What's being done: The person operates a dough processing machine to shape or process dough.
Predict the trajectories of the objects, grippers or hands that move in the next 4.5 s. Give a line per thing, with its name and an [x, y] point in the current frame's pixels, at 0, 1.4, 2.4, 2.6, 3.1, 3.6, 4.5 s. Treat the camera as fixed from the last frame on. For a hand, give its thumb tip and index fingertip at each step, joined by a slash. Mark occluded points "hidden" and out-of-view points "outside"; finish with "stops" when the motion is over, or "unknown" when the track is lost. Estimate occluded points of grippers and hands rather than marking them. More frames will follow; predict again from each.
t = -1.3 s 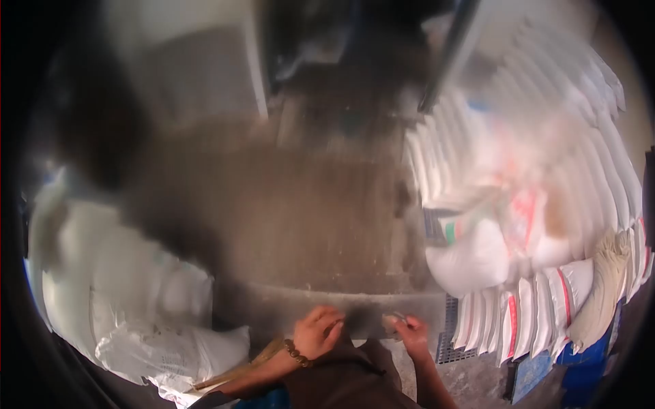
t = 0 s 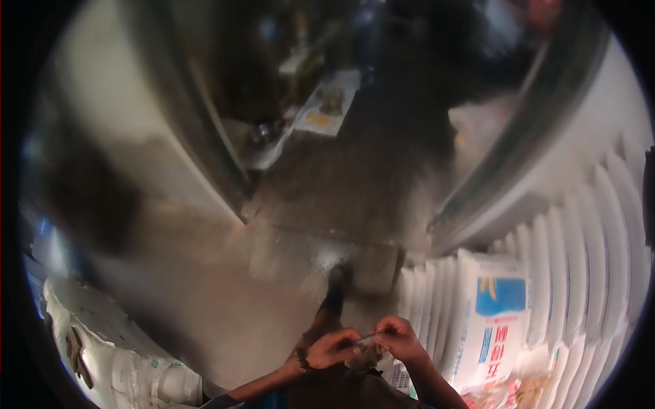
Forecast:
beige cloth work glove: [364, 354] [376, 28] [336, 16] [326, 13] [320, 18] [321, 15] hidden
left hand: [356, 352]/[360, 343] [374, 24]/[375, 28] [333, 27]/[335, 29] [331, 27]/[333, 28] [312, 31]/[314, 32] [307, 35]/[308, 37] [300, 32]/[301, 34]
right hand: [375, 336]/[378, 332] [378, 28]/[373, 31] [336, 16]/[334, 17] [324, 16]/[324, 14] [315, 20]/[317, 18] [317, 15]/[318, 17] [321, 14]/[319, 17]

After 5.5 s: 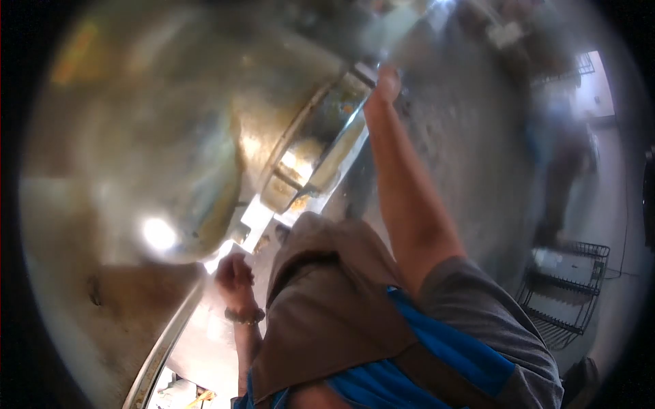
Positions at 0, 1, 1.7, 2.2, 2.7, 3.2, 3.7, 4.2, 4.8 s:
left hand: [236, 257]/[243, 259] [232, 263]/[236, 265] [231, 258]/[236, 262] [217, 268]/[221, 267] [250, 268]/[251, 268] [252, 274]/[254, 273] [239, 292]/[242, 290] [230, 302]/[230, 297] [236, 309]/[239, 307]
right hand: [391, 61]/[377, 59] [383, 63]/[371, 60] [374, 67]/[373, 67] [381, 60]/[367, 65] [370, 72]/[367, 75] [386, 65]/[372, 64] [363, 75]/[362, 77] [383, 64]/[369, 59] [365, 74]/[373, 66]

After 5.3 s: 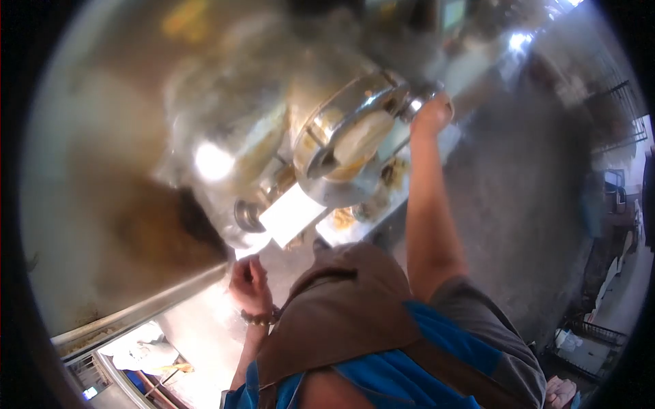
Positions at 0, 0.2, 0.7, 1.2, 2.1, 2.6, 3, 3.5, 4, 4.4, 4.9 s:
beige cloth work glove: [449, 106] [448, 108] [448, 108] [449, 108] [441, 107] [424, 114] [437, 117] [434, 123] [436, 144] [438, 178] [453, 186]
white plastic nozzle: hidden hidden hidden hidden hidden hidden hidden hidden [454, 146] [456, 181] [468, 200]
small yellowish dough lump: hidden hidden hidden hidden hidden hidden hidden hidden [454, 144] [456, 181] [468, 202]
left hand: [254, 258]/[258, 262] [253, 260]/[258, 264] [248, 281]/[249, 281] [254, 289]/[253, 288] [270, 289]/[268, 288] [272, 281]/[270, 279] [284, 273]/[283, 271] [290, 269]/[291, 270] [346, 266]/[343, 265] [426, 246]/[433, 233] [473, 223]/[476, 204]
right hand: [438, 91]/[433, 92] [437, 97]/[430, 99] [439, 97]/[429, 90] [433, 97]/[432, 104] [420, 107]/[430, 93] [434, 99]/[425, 100] [424, 120]/[427, 108] [451, 113]/[436, 107] [469, 139]/[458, 128] [470, 167]/[454, 158] [484, 183]/[469, 180]

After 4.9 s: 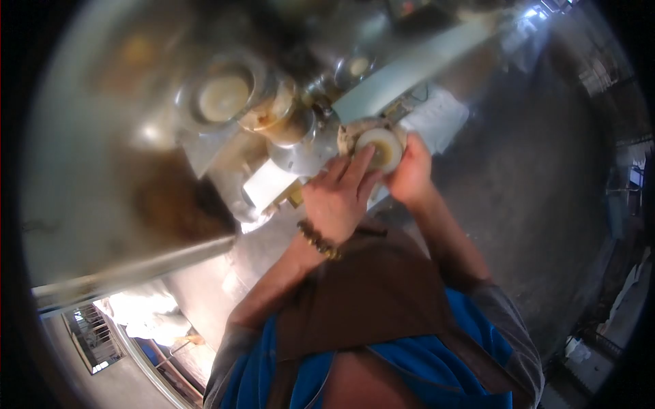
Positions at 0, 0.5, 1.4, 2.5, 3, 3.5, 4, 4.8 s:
beige cloth work glove: [356, 134] [368, 132] [373, 118] [382, 124] [380, 123] [387, 121] [388, 119] [380, 130]
white plastic nozzle: [380, 150] [388, 147] [390, 136] [398, 143] stops
small yellowish dough lump: [380, 152] [385, 151] [388, 138] [391, 146] [388, 145] [388, 144] [387, 146] [353, 133]
left hand: [375, 173]/[369, 148] [386, 169]/[377, 148] [380, 160]/[370, 134] [388, 165]/[381, 145] [384, 160]/[376, 146] [385, 160]/[377, 150] [394, 157]/[380, 143] [345, 134]/[348, 125]
right hand: [404, 132]/[375, 126] [412, 136]/[385, 126] [399, 133]/[398, 135] [406, 143]/[397, 132] [390, 149]/[394, 136] [391, 143]/[393, 128] [402, 137]/[390, 131] [421, 126]/[395, 115]

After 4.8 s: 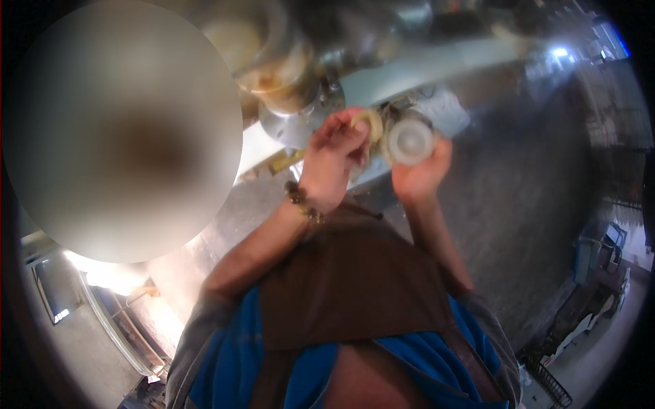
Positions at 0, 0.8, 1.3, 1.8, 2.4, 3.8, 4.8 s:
beige cloth work glove: [395, 127] [430, 186] [446, 207] [434, 194] [414, 172] [408, 210] [464, 203]
white plastic nozzle: [410, 141] [444, 191] [456, 215] [446, 204] [426, 185] [420, 214] [473, 208]
small yellowish dough lump: [368, 125] [373, 157] [390, 136] hidden hidden hidden hidden
left hand: [360, 125]/[364, 114] [365, 153]/[363, 152] [392, 132]/[384, 130] [394, 176]/[394, 172] [418, 198]/[424, 190] [391, 175]/[394, 158] [393, 202]/[392, 195]
right hand: [440, 135]/[416, 116] [460, 191]/[450, 179] [472, 215]/[466, 204] [461, 203]/[453, 190] [437, 183]/[423, 172] [441, 208]/[423, 197] [485, 205]/[477, 199]

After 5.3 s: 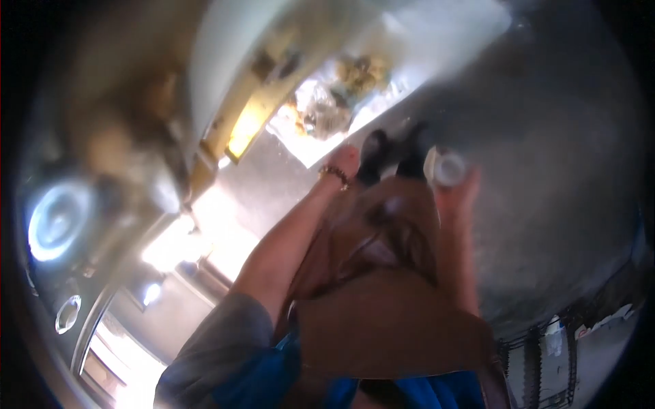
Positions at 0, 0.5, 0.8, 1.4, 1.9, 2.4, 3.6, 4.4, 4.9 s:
beige cloth work glove: [433, 165] [392, 146] [398, 138] [405, 140] [402, 135] [418, 132] [404, 167] [410, 292] outside
white plastic nozzle: [449, 170] [405, 151] [410, 142] [419, 144] [415, 140] [430, 137] [416, 162] [371, 317] outside
left hand: [358, 157]/[355, 155] [379, 109]/[374, 103] [369, 86]/[355, 76] [366, 77]/[355, 67] [391, 76]/[389, 64] [413, 58]/[412, 55] [392, 143]/[389, 128] [360, 342]/[352, 326] outside
right hand: [467, 166]/[455, 153] [419, 147]/[409, 139] [417, 137]/[416, 135] [433, 139]/[421, 132] [429, 136]/[416, 129] [436, 131]/[435, 127] [433, 154]/[415, 150] [436, 308]/[404, 261] outside

